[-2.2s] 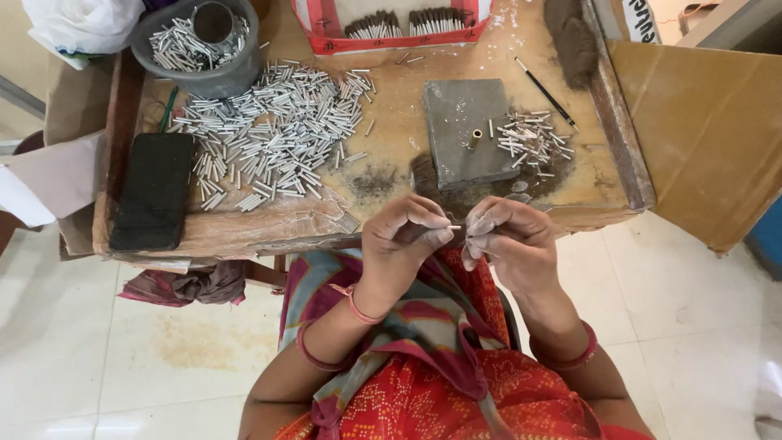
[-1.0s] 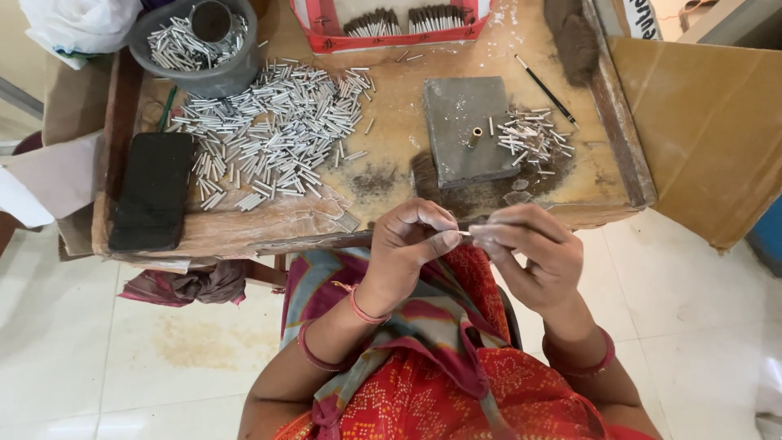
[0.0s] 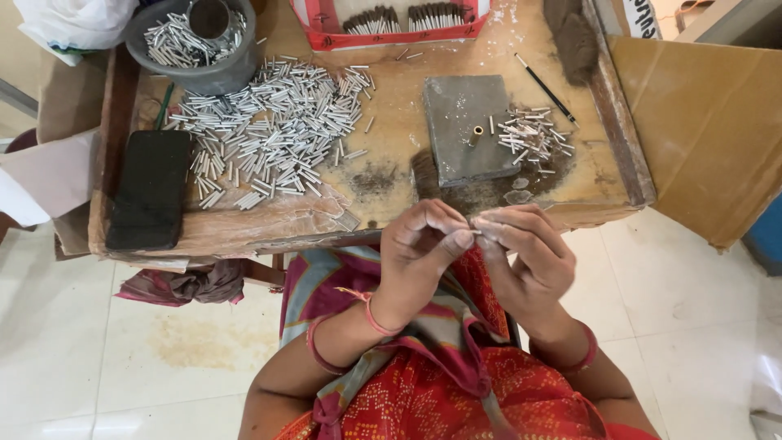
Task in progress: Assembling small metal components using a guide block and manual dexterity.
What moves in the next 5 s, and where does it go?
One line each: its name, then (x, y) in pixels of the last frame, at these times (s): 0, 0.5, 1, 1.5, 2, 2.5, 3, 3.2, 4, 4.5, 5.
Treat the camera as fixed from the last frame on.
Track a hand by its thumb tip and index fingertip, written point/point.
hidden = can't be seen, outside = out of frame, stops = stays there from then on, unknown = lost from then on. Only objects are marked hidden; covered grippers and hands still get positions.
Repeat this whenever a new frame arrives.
small tuft of brown bristles: hidden hidden hidden hidden hidden (464, 218) (463, 229) (395, 195) (432, 221) hidden hidden
left hand: (468, 236)/(458, 236) (418, 137)/(424, 125) (407, 132)/(414, 132) (419, 174)/(419, 163) (453, 221)/(465, 195) (452, 216)/(454, 209) (450, 236)/(455, 229) (388, 195)/(385, 192) (429, 224)/(424, 223) (433, 216)/(429, 156) (421, 121)/(425, 111)
right hand: (477, 232)/(483, 225) (525, 137)/(533, 126) (435, 174)/(432, 165) (433, 171)/(434, 160) (474, 212)/(465, 214) (461, 249)/(466, 214) (477, 236)/(479, 232) (475, 199)/(475, 195) (436, 234)/(440, 220) (502, 200)/(498, 198) (500, 197)/(504, 190)

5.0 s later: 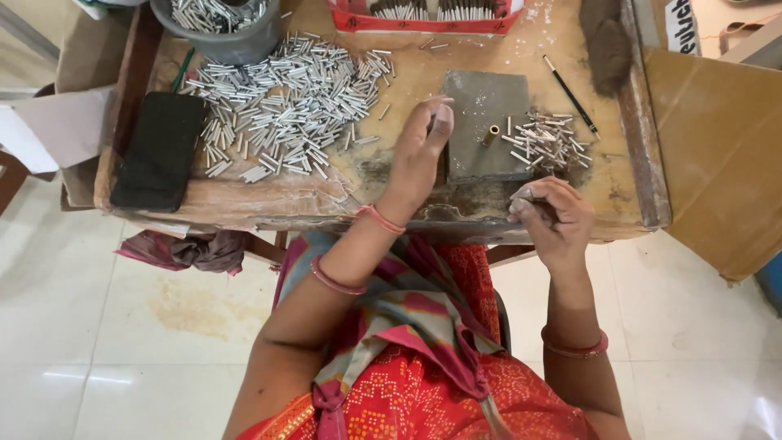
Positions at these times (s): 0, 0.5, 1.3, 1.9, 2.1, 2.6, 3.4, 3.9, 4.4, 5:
left hand: (447, 113)/(451, 104) (476, 168)/(431, 114) (381, 155)/(389, 138) (475, 223)/(479, 210) (477, 228)/(487, 216) (471, 252)/(484, 236) (480, 244)/(470, 237) (481, 246)/(468, 238) (483, 252)/(476, 245) (480, 251)/(475, 252)
right hand: (517, 200)/(522, 193) (519, 202)/(519, 199) (519, 205)/(521, 199) (507, 223)/(498, 222) (502, 225)/(495, 225) (500, 255)/(498, 239) (507, 248)/(508, 240) (501, 241)/(506, 238) (501, 254)/(503, 238) (499, 254)/(501, 239)

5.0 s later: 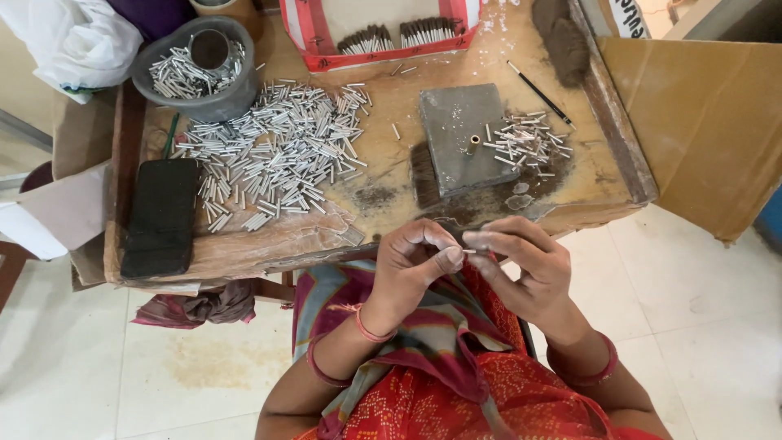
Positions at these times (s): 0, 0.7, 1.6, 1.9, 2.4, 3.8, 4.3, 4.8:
small silver metal tube: (469, 251) (469, 253) (478, 257) (479, 259) (482, 260) hidden hidden hidden
left hand: (457, 252)/(452, 254) (463, 255)/(453, 258) (471, 254)/(464, 262) (471, 260)/(460, 261) (474, 262)/(465, 271) (382, 149)/(409, 125) (409, 202)/(407, 184) (417, 212)/(413, 179)
right hand: (473, 252)/(471, 238) (476, 258)/(476, 250) (482, 264)/(487, 257) (487, 261)/(492, 255) (487, 263)/(493, 255) (420, 198)/(416, 183) (421, 195)/(419, 184) (455, 209)/(453, 204)

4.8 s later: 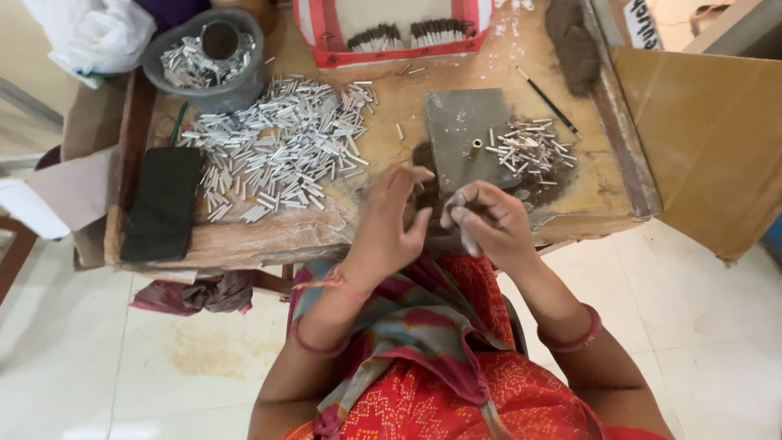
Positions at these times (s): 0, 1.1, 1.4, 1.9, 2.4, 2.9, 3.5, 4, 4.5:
left hand: (424, 211)/(421, 177) (464, 260)/(457, 259) (468, 262)/(468, 262) (469, 263)/(473, 260) (476, 264)/(480, 265) (480, 262)/(486, 264) (475, 259)/(478, 263) stops
right hand: (463, 209)/(460, 204) (461, 287)/(476, 248) (468, 272)/(476, 255) (474, 273)/(479, 257) (485, 271)/(487, 259) (493, 263)/(494, 255) (490, 260)/(487, 255) stops

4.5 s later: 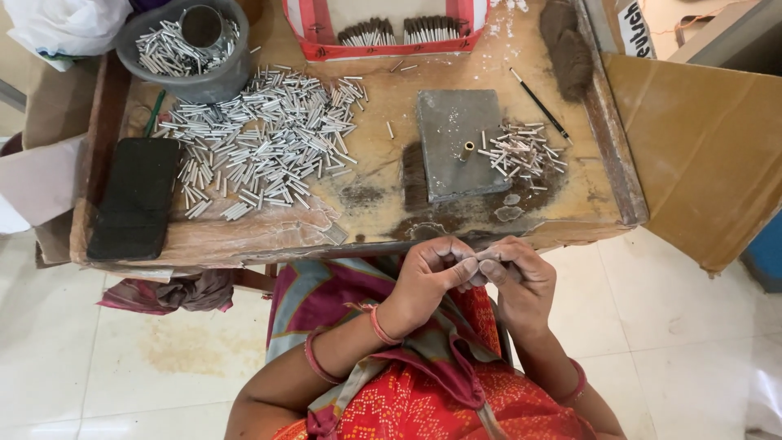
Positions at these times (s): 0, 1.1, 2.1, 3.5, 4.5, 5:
small brass cylinder mould: (467, 150) (467, 150) (466, 168) (465, 174) stops
left hand: (471, 261)/(475, 265) (431, 190)/(421, 155) (467, 181)/(457, 170) (473, 188)/(470, 162) (461, 241)/(458, 244) (353, 165)/(355, 154)
right hand: (485, 264)/(485, 258) (504, 207)/(503, 196) (486, 160)/(484, 152) (496, 166)/(495, 167) (476, 247)/(478, 237) (477, 237)/(482, 231)

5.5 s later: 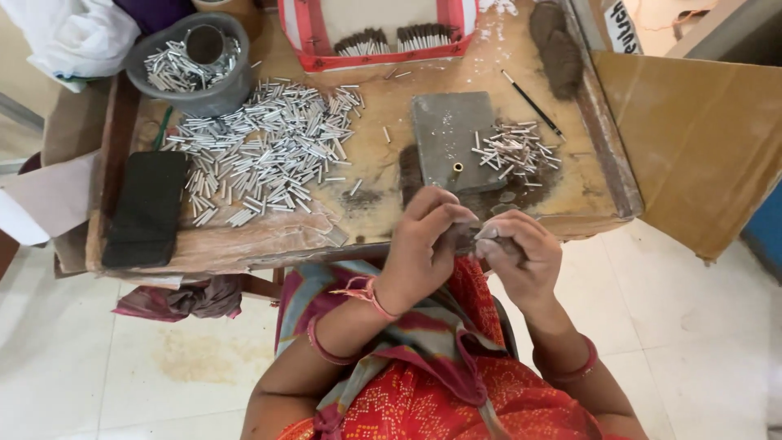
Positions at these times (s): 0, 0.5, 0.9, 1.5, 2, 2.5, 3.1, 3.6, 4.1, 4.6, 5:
left hand: (457, 227)/(467, 216) (473, 249)/(483, 233) (477, 271)/(487, 255) (483, 260)/(472, 254) (481, 262)/(470, 256) (480, 267)/(475, 261) (479, 262)/(470, 263) (480, 264)/(471, 266) (478, 263)/(467, 266) (481, 256)/(471, 261) (479, 254)/(469, 260)
right hand: (479, 240)/(482, 234) (497, 241)/(493, 238) (496, 277)/(495, 262) (510, 261)/(510, 254) (494, 262)/(499, 258) (495, 268)/(496, 261) (499, 270)/(503, 257) (496, 270)/(499, 248) (480, 281)/(486, 261) (481, 275)/(490, 258) (479, 271)/(488, 256)

